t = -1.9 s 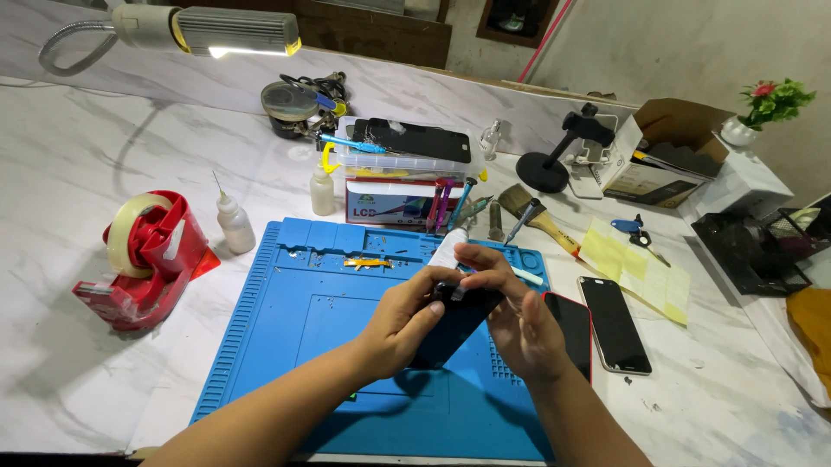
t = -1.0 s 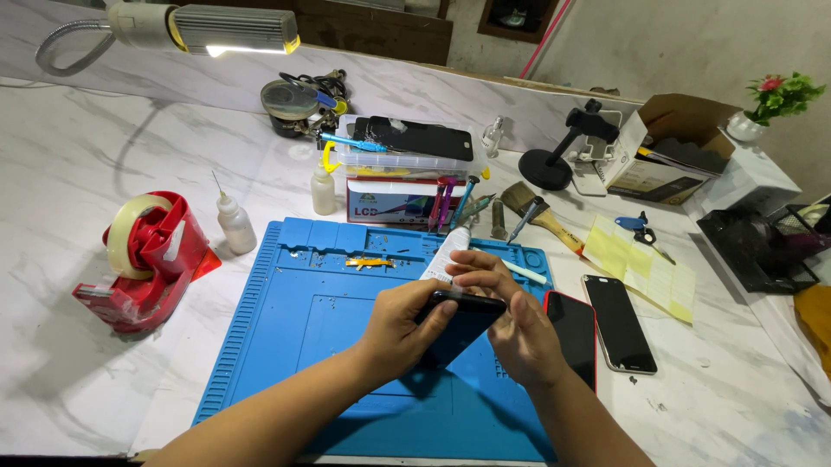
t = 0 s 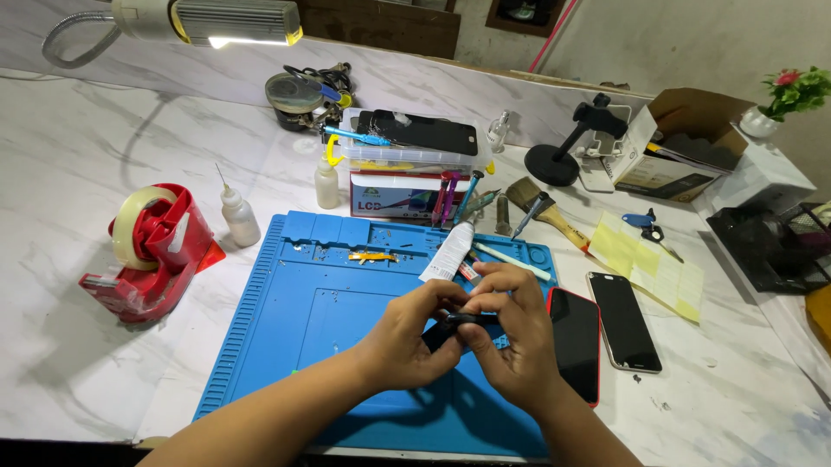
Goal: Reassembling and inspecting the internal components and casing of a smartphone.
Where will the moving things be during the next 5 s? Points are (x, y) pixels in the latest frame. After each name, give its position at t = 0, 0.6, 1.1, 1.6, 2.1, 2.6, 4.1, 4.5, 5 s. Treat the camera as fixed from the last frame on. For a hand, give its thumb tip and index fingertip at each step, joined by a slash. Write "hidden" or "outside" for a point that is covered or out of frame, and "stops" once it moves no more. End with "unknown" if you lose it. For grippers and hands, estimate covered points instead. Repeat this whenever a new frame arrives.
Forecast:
black smartphone: (449, 327) (439, 303) (461, 272) (465, 282) (468, 284) (469, 282) (496, 258) (518, 239) (529, 243)
strip of clear tape: hidden hidden hidden hidden (105, 270) (43, 295) (437, 245) (443, 268) (461, 293)
left hand: (466, 332)/(466, 303) (404, 237)/(413, 234) (173, 223)/(174, 208) (71, 289)/(73, 287) (110, 275)/(116, 274) (97, 297)/(100, 312) (436, 249)/(435, 243) (438, 268)/(442, 265) (457, 296)/(453, 258)
right hand: (470, 320)/(469, 310) (437, 291)/(437, 272) (481, 253)/(478, 250) (479, 261)/(477, 260) (482, 262)/(482, 262) (484, 261)/(481, 259) (522, 243)/(521, 237) (541, 241)/(547, 223) (554, 237)/(560, 237)

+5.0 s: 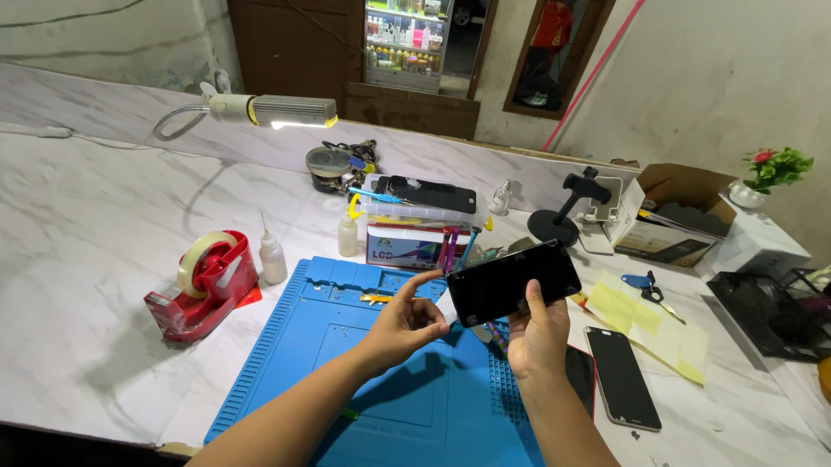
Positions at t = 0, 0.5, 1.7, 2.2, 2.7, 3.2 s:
black smartphone: (513, 283) (505, 286) (483, 280) (494, 291) (482, 290) (471, 292)
left hand: (448, 327)/(447, 293) (449, 332)/(433, 268) (451, 337)/(445, 318) (458, 349)/(465, 326) (456, 352)/(461, 323) (458, 353)/(454, 334)
right hand: (534, 277)/(541, 278) (527, 280)/(534, 279) (474, 308)/(501, 271) (491, 301)/(513, 272) (483, 298)/(510, 260) (484, 293)/(488, 265)

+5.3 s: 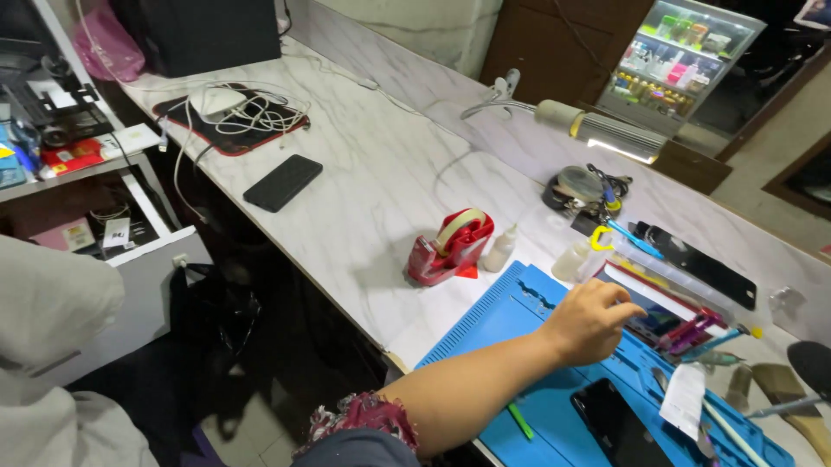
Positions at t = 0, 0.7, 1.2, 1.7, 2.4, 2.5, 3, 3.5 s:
silver-edged smartphone: outside outside outside (756, 367) (773, 393) (771, 390) (808, 397) (829, 414)
left hand: (611, 321)/(639, 312) (635, 349)/(642, 351) (669, 408)/(704, 353) (706, 442)/(711, 344) (692, 460)/(718, 360) (704, 466)/(712, 364) outside/(726, 365) outside/(738, 379)

